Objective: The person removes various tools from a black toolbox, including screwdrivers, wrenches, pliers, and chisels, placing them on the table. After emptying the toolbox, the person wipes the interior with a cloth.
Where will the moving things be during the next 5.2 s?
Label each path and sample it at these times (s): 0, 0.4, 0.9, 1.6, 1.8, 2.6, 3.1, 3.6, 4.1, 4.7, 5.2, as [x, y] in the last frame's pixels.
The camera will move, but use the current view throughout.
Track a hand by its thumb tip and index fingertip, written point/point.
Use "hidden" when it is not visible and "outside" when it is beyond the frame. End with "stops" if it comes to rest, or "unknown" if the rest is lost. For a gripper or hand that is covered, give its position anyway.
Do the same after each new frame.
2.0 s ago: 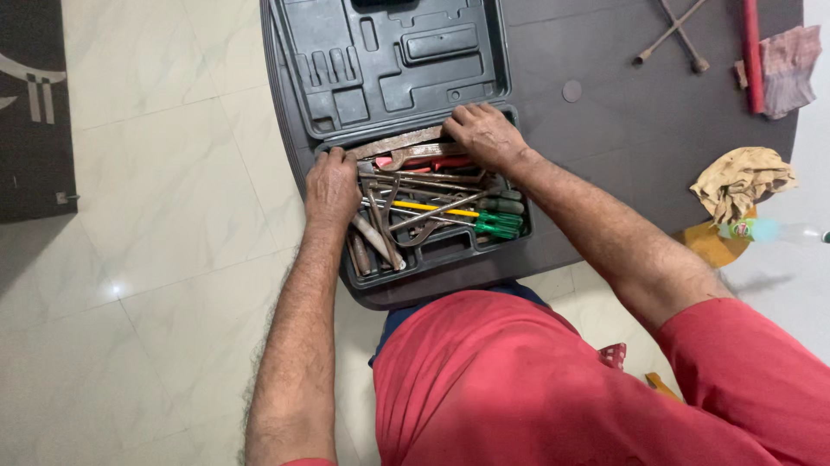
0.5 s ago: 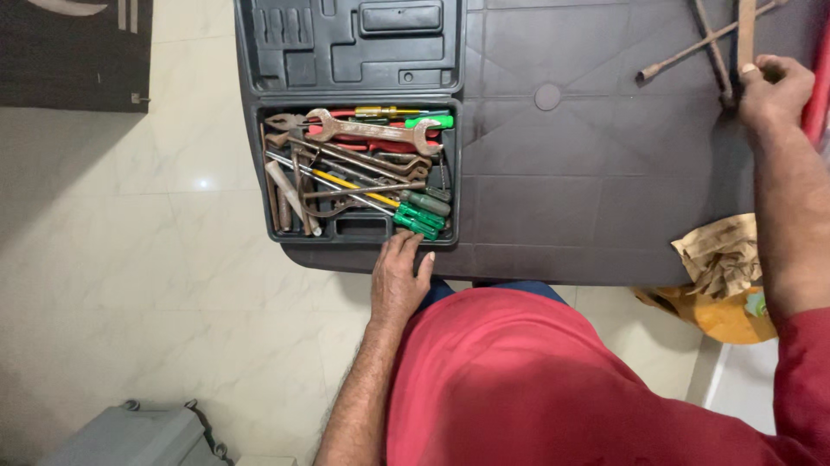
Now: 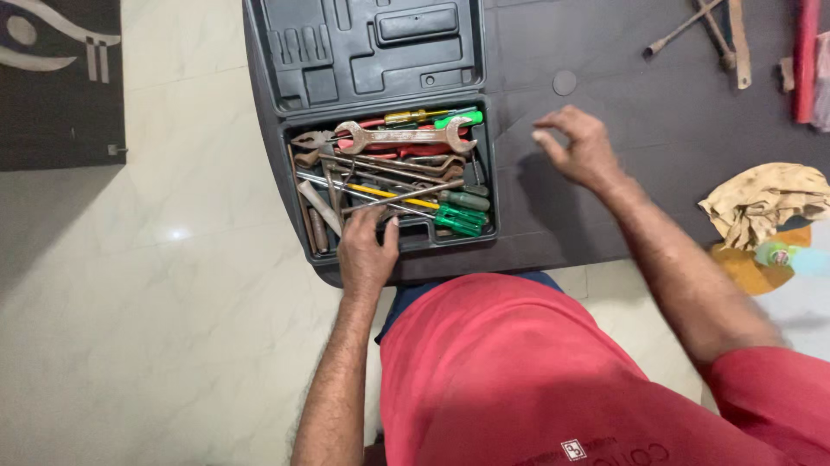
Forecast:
large open-end wrench: [403, 137] [389, 136] [378, 141] [679, 2] outside [718, 30] stops
curved metal strap tool: [350, 201] [350, 201] [343, 223] [347, 241] [372, 246] [619, 176] [726, 61] [774, 54] [782, 44] [793, 32] [793, 32]
long rusty T-handle wrench: [402, 197] [402, 197] [402, 197] [402, 197] [402, 197] [402, 197] [402, 197] [402, 197] [401, 201] [373, 205] [410, 206]
left hand: [393, 222]/[382, 207] [322, 216]/[313, 205] [326, 215]/[316, 199] [329, 223]/[322, 222] [361, 223]/[350, 223] [649, 150]/[628, 138] [598, 209]/[581, 187] [506, 233]/[492, 211] [331, 219]/[329, 212] [341, 224]/[325, 218] [382, 221]/[371, 221]
right hand: [537, 136]/[539, 126] [408, 151]/[405, 131] [405, 146]/[402, 136] [668, 42]/[690, 25] [679, 28]/[700, 16] [670, 170]/[667, 161] [771, 61]/[780, 61] [783, 79]/[788, 72] [430, 217]/[426, 205] [398, 207]/[393, 196] [453, 205]/[448, 194]

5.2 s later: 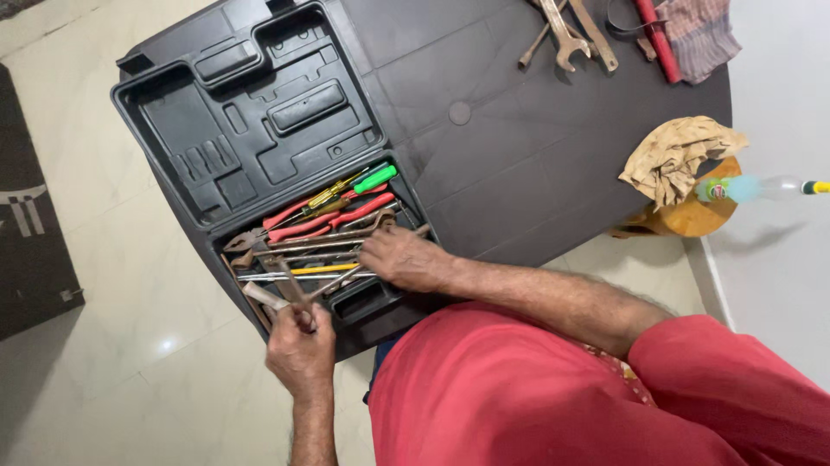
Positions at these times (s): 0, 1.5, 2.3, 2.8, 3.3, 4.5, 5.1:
long rusty T-handle wrench: [345, 277] [514, 49] stops
silver tubular spanner: [266, 298] [266, 298] [273, 310] [391, 223] [525, 2] [523, 30] [523, 30]
left hand: [317, 304]/[306, 308] [354, 300]/[337, 296] [281, 306]/[247, 305] [390, 264]/[353, 234] [471, 257]/[441, 240] [303, 298]/[285, 286] [305, 309]/[287, 296]
right hand: [379, 268]/[371, 259] [461, 180]/[462, 171] [319, 332]/[315, 317] [411, 253]/[403, 235] [526, 20]/[536, 8] [352, 237]/[346, 225] [342, 230]/[337, 217]

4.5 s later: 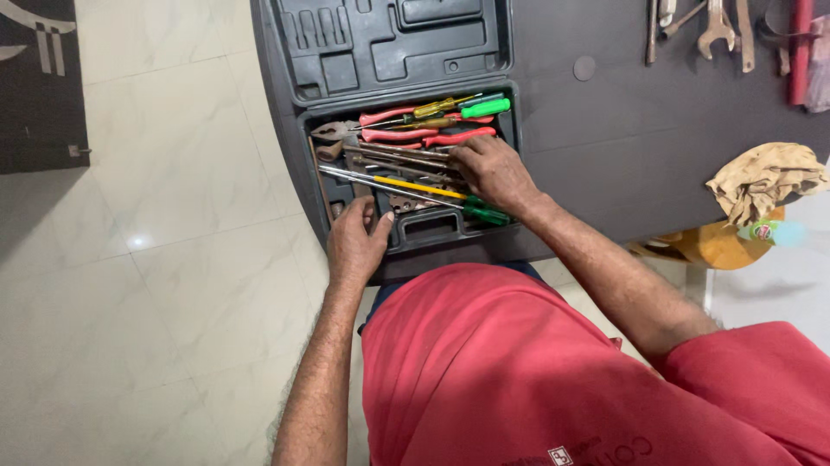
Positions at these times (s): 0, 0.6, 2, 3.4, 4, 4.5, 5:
green screwdriver with long steel shaft: [415, 194] [415, 194] [430, 195] [651, 135] [665, 109] [668, 120] [668, 120]
green screwdriver with yellow shaft: [415, 186] [415, 186] [415, 186] [404, 194] [397, 204] [412, 199] [579, 161]
left hand: [391, 216]/[372, 201] [384, 229]/[365, 213] [413, 183]/[415, 194] [422, 188]/[400, 195] [413, 197]/[397, 200] [434, 199]/[419, 197] [525, 204]/[509, 186]
right hand: [456, 168]/[455, 153] [446, 158]/[446, 144] [492, 223]/[495, 199] [673, 203]/[683, 192] [676, 170]/[685, 162] [622, 190]/[628, 171] [589, 224]/[589, 215]

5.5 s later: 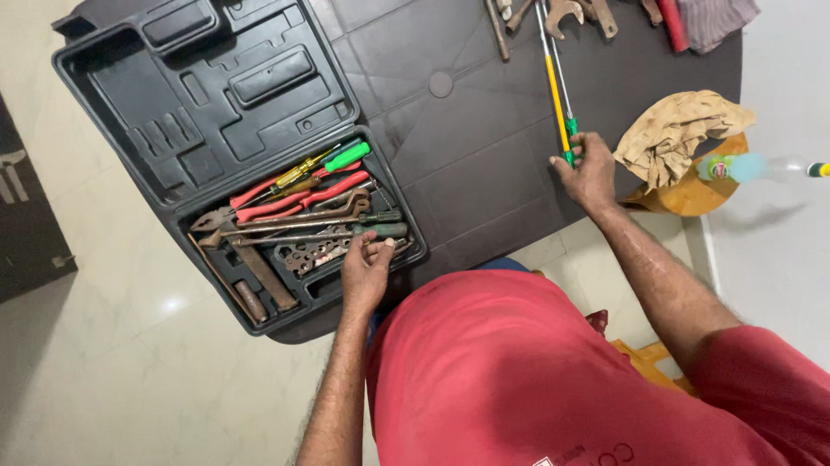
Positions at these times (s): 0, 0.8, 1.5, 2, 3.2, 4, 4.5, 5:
green screwdriver with yellow shaft: [554, 91] [528, 82] stops
slim gray-green screwdriver: [331, 223] [331, 223] [289, 228] [453, 168] [516, 88] stops
dark green screwdriver with rusty shaft: [332, 236] [332, 236] [332, 236] [332, 236] [332, 236] [402, 179] [571, 103] [560, 84]
left hand: [389, 244]/[377, 234] [360, 252]/[351, 245] [279, 266]/[277, 257] [330, 255]/[324, 248] [312, 262]/[305, 254] [267, 274]/[261, 269] [347, 254]/[334, 248] [357, 257]/[343, 252]
right hand: [556, 159]/[576, 145] [441, 202]/[447, 181] [358, 229]/[348, 217] [491, 213]/[491, 203] [398, 211]/[402, 193] [423, 219]/[426, 196] [583, 150]/[596, 133] [579, 98]/[578, 93]

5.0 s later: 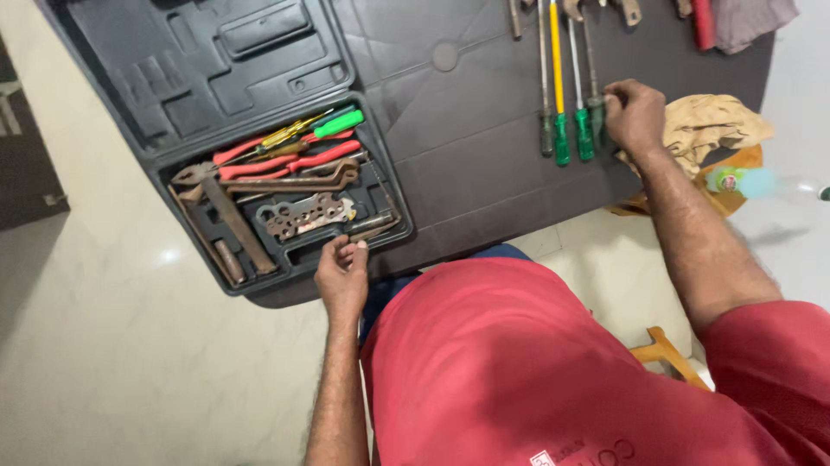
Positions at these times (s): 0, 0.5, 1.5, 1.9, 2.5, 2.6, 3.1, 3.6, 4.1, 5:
flat rusty chisel: [237, 225] [237, 225] [229, 201] [233, 226] [356, 228] [405, 205] [526, 125] [520, 109] [518, 121] [518, 121]
thin rusty metal file: [202, 237] [202, 237] [202, 237] [202, 237] [202, 237] [202, 237] [202, 237] [202, 237] [185, 215] [176, 213]
left hand: [361, 245]/[347, 238] [282, 258]/[270, 248] [245, 214]/[224, 215] [236, 213]/[217, 222] [345, 223]/[334, 221] [397, 194]/[392, 201] [470, 212]/[437, 186] [391, 244]/[365, 221] [211, 225]/[196, 234] [206, 221]/[193, 220]
right hand: [610, 95]/[609, 89] [399, 224]/[397, 208] [284, 244]/[279, 229] [361, 255]/[358, 239] [411, 245]/[388, 199] [424, 231]/[404, 194] [521, 140]/[533, 117] [513, 130]/[529, 116] [411, 179]/[424, 163] [390, 213]/[397, 196]

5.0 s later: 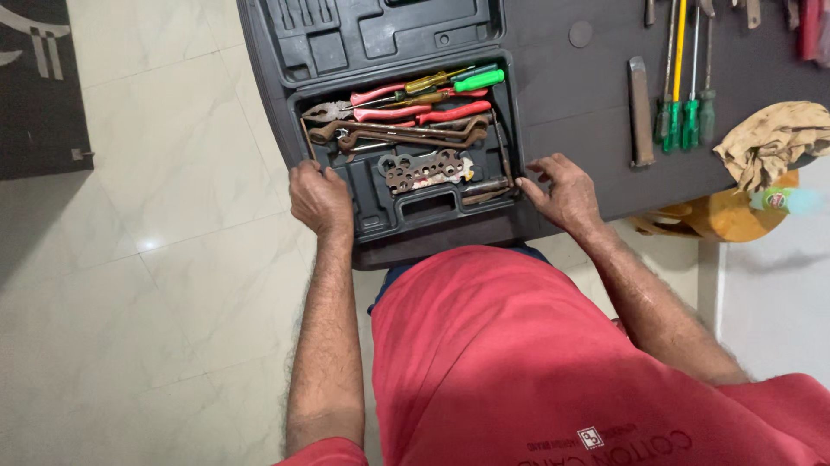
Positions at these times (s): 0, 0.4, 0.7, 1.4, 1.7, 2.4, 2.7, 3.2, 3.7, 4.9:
thin rusty metal file: [314, 158] [305, 166] [310, 180] [281, 203] [402, 196] [654, 114] [635, 112] [634, 103] [641, 101] [641, 101]
rusty offset ring spanner: [398, 129] [398, 129] [398, 129] [398, 129] [398, 129] [398, 129] [398, 129] [398, 129] [398, 129] [634, 72]
left hand: [331, 174]/[319, 171] [326, 185]/[307, 169] [322, 190]/[313, 187] [279, 200]/[273, 205] [392, 181]/[388, 185] [541, 209]/[517, 196] [534, 211]/[509, 203] [490, 223]/[467, 217] [341, 207]/[328, 192] [450, 208]/[438, 196]
right hand: [523, 182]/[532, 167] [560, 173]/[567, 157] [584, 173]/[588, 157] [562, 196]/[567, 179] [496, 234]/[496, 203] [658, 153]/[666, 143] [642, 150]/[652, 139] [641, 139]/[651, 134] [458, 190]/[460, 178] [640, 129]/[650, 119]

